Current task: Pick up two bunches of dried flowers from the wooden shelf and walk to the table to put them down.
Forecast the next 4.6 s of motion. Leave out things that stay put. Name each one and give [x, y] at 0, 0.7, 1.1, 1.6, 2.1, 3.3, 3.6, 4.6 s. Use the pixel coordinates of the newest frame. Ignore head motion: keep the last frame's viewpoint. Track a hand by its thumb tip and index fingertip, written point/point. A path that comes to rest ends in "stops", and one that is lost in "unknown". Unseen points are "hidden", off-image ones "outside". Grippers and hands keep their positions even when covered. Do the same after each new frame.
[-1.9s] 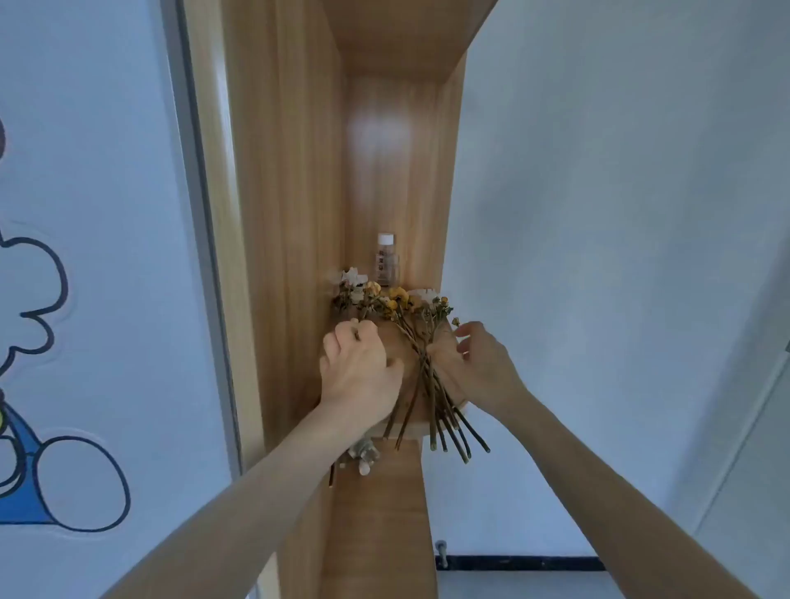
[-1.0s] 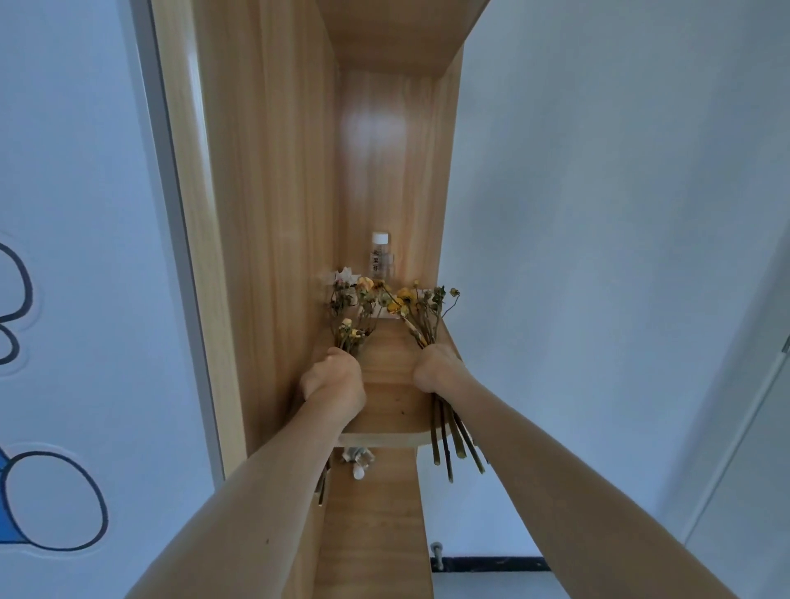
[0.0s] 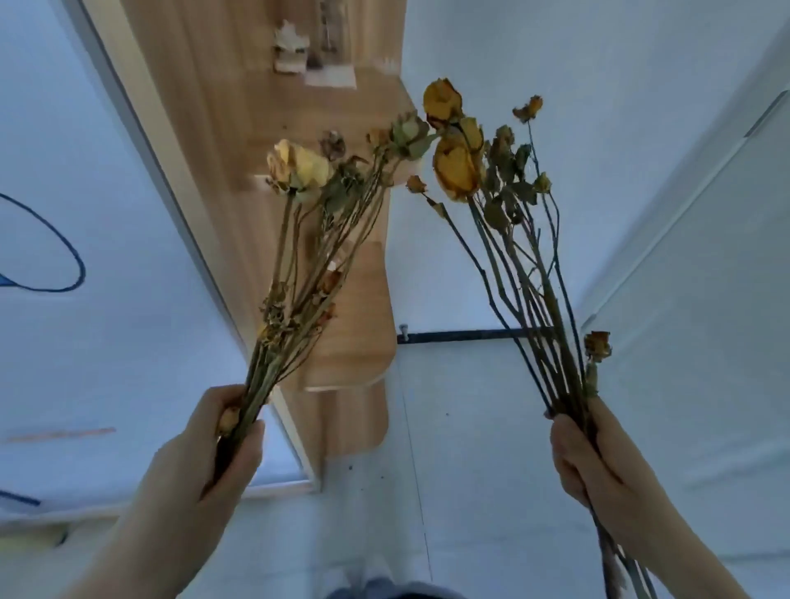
dried flower bunch with pale yellow rose: [278, 340] [295, 521] [353, 562] outside outside hidden hidden hidden
dried flower bunch with orange roses: [549, 346] [508, 537] outside outside outside hidden hidden hidden
left hand: [256, 427]/[260, 415] [269, 596]/[282, 592] outside outside outside unknown
right hand: [557, 420]/[547, 428] outside outside outside outside unknown

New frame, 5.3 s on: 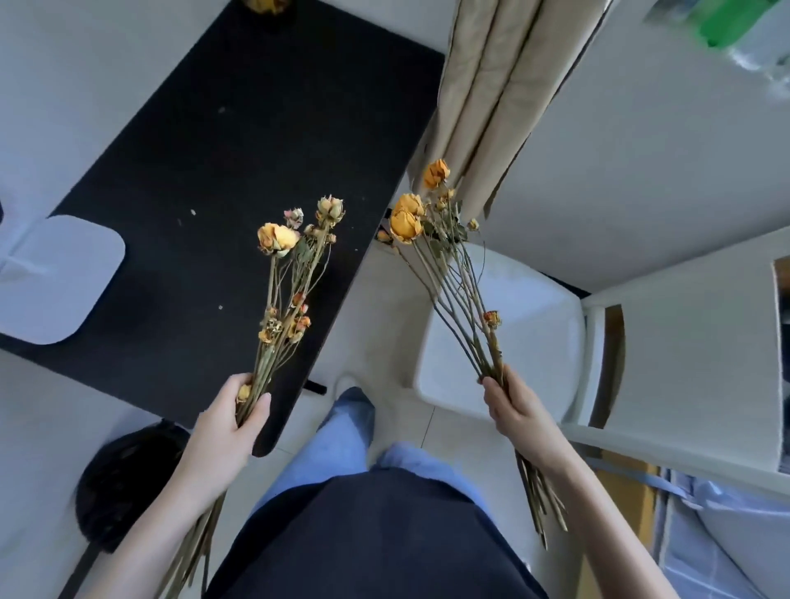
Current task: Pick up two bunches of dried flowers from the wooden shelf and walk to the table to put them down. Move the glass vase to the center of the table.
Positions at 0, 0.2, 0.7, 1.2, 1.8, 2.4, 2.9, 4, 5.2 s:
dried flower bunch with pale yellow rose: [269, 358] [251, 306] [224, 233] [274, 114] [302, 92] [312, 94] stops
dried flower bunch with orange roses: [481, 340] [460, 281] [397, 149] [358, 32] [313, 66] [320, 67] stops
glass vase with petals: [268, 5] [268, 5] [268, 5] [268, 5] [268, 5] [268, 5] [268, 5] outside [299, 164]
left hand: [267, 396]/[269, 384] [251, 341]/[252, 330] [238, 256]/[233, 248] [294, 115]/[292, 111] [325, 81]/[319, 90] [301, 94]/[304, 101] outside outside [345, 167]/[286, 157]
right hand: [485, 380]/[482, 390] [466, 322]/[467, 333] [417, 183]/[424, 188] [377, 50]/[376, 61] [332, 78]/[331, 87] [325, 75]/[327, 82] outside outside [294, 147]/[279, 113]

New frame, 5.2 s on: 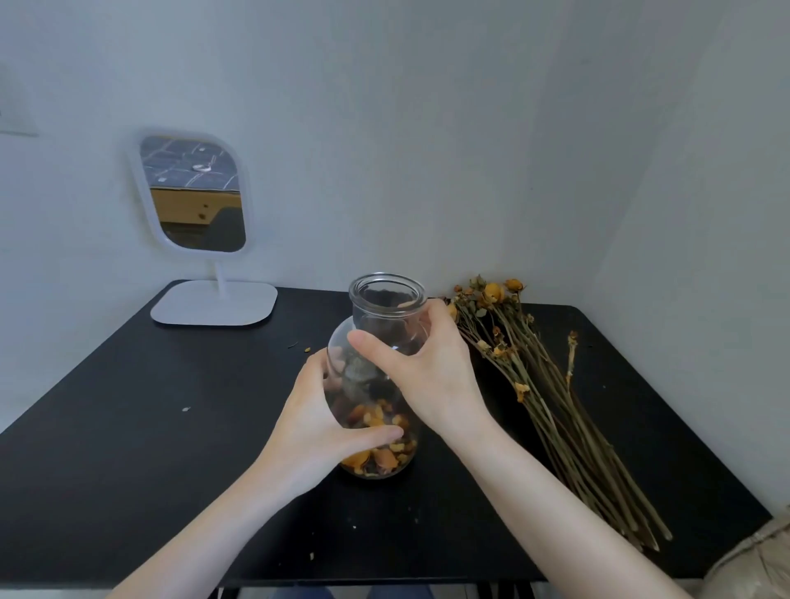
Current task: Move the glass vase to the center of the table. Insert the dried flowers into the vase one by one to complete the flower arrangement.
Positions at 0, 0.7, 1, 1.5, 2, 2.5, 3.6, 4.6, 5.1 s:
glass vase with petals: [377, 383] [380, 379] [380, 379] [380, 379] [380, 379] [380, 379] [380, 379] [380, 379] [392, 372]
dried stem with red bud: hidden hidden hidden hidden [526, 378] [489, 387] [306, 33] [398, 288] [398, 288]
dried pale green rose: hidden hidden hidden hidden hidden [519, 403] [516, 122] [528, 81] [524, 89]
left hand: [405, 436]/[362, 357] [556, 438]/[553, 429] [547, 393]/[532, 404] [546, 397]/[545, 408] [538, 366]/[542, 381] [499, 364]/[507, 373] [314, 31]/[334, 47] [391, 306]/[369, 272] [423, 330]/[413, 279]
right hand: [349, 335]/[390, 313] [580, 348]/[574, 338] [553, 396]/[565, 390] [554, 404]/[568, 401] [554, 390]/[566, 393] [523, 391]/[528, 400] [533, 122]/[510, 137] [519, 103]/[499, 116] [501, 127]/[482, 134]

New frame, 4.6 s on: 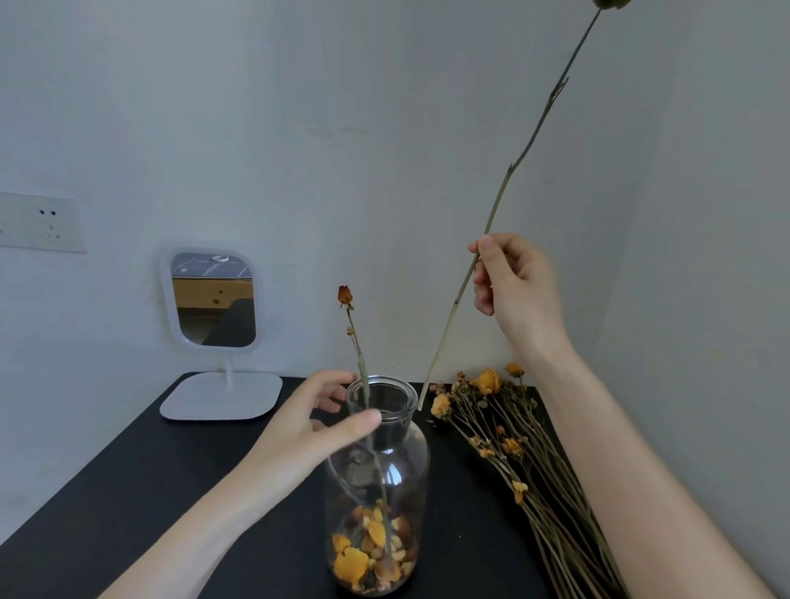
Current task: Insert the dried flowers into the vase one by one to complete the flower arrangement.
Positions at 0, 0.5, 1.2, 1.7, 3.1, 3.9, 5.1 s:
glass vase with petals: [377, 488] [388, 476] [395, 461] stops
dried pale green rose: [496, 210] [493, 214] [453, 315] [447, 333] [440, 351] stops
left hand: [382, 417]/[364, 379] [414, 437]/[405, 383] [421, 424]/[410, 380] [421, 422]/[408, 379] [555, 497]/[534, 521] [538, 516]/[526, 543] [502, 460]/[508, 473]
right hand: [484, 238]/[468, 251] [473, 254]/[457, 262] [429, 315]/[420, 331] [439, 319]/[428, 334] [572, 506]/[586, 518] [545, 512]/[553, 526] [570, 455]/[567, 470]

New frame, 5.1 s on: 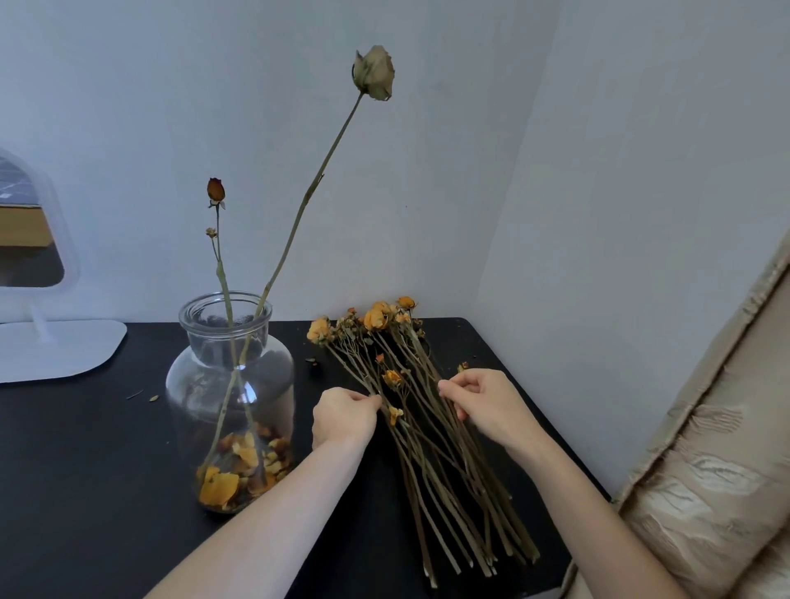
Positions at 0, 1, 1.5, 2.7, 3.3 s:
dried yellow rose: [380, 401] [421, 370] [440, 353] [58, 23] [161, 208]
short dried stem with orange buds: [441, 387] [466, 361] [491, 322] [410, 222] [394, 235]
left hand: [376, 392]/[381, 404] [414, 352]/[427, 367] [440, 346]/[450, 348] [66, 29]/[93, 39] [161, 201]/[170, 211]
right hand: [437, 380]/[435, 395] [462, 353]/[457, 365] [491, 324]/[479, 333] [397, 226]/[387, 240] [381, 243]/[373, 253]

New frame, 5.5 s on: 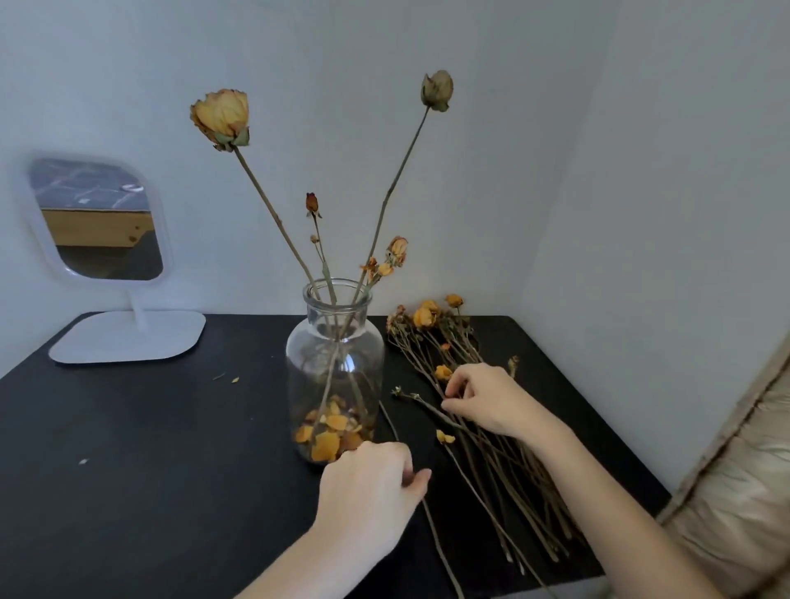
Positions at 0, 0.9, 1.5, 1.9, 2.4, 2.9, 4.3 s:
long dried stem with pink buds: [413, 482] [410, 454] [430, 428] [446, 363] outside [249, 48] [362, 261]
short dried stem with tiny dark bud: [449, 420] [473, 412] [489, 358] [487, 326] [451, 268] [451, 265] [456, 190]
left hand: [433, 458]/[404, 480] [414, 451]/[406, 476] [435, 421]/[424, 444] [451, 378]/[442, 395] [256, 107]/[263, 135] [288, 164]/[289, 181] [364, 331]/[348, 306]
right hand: [437, 398]/[440, 390] [469, 404]/[471, 414] [485, 355]/[481, 363] [480, 325]/[478, 328] [440, 276]/[439, 273] [439, 274]/[439, 268] [431, 205]/[431, 210]

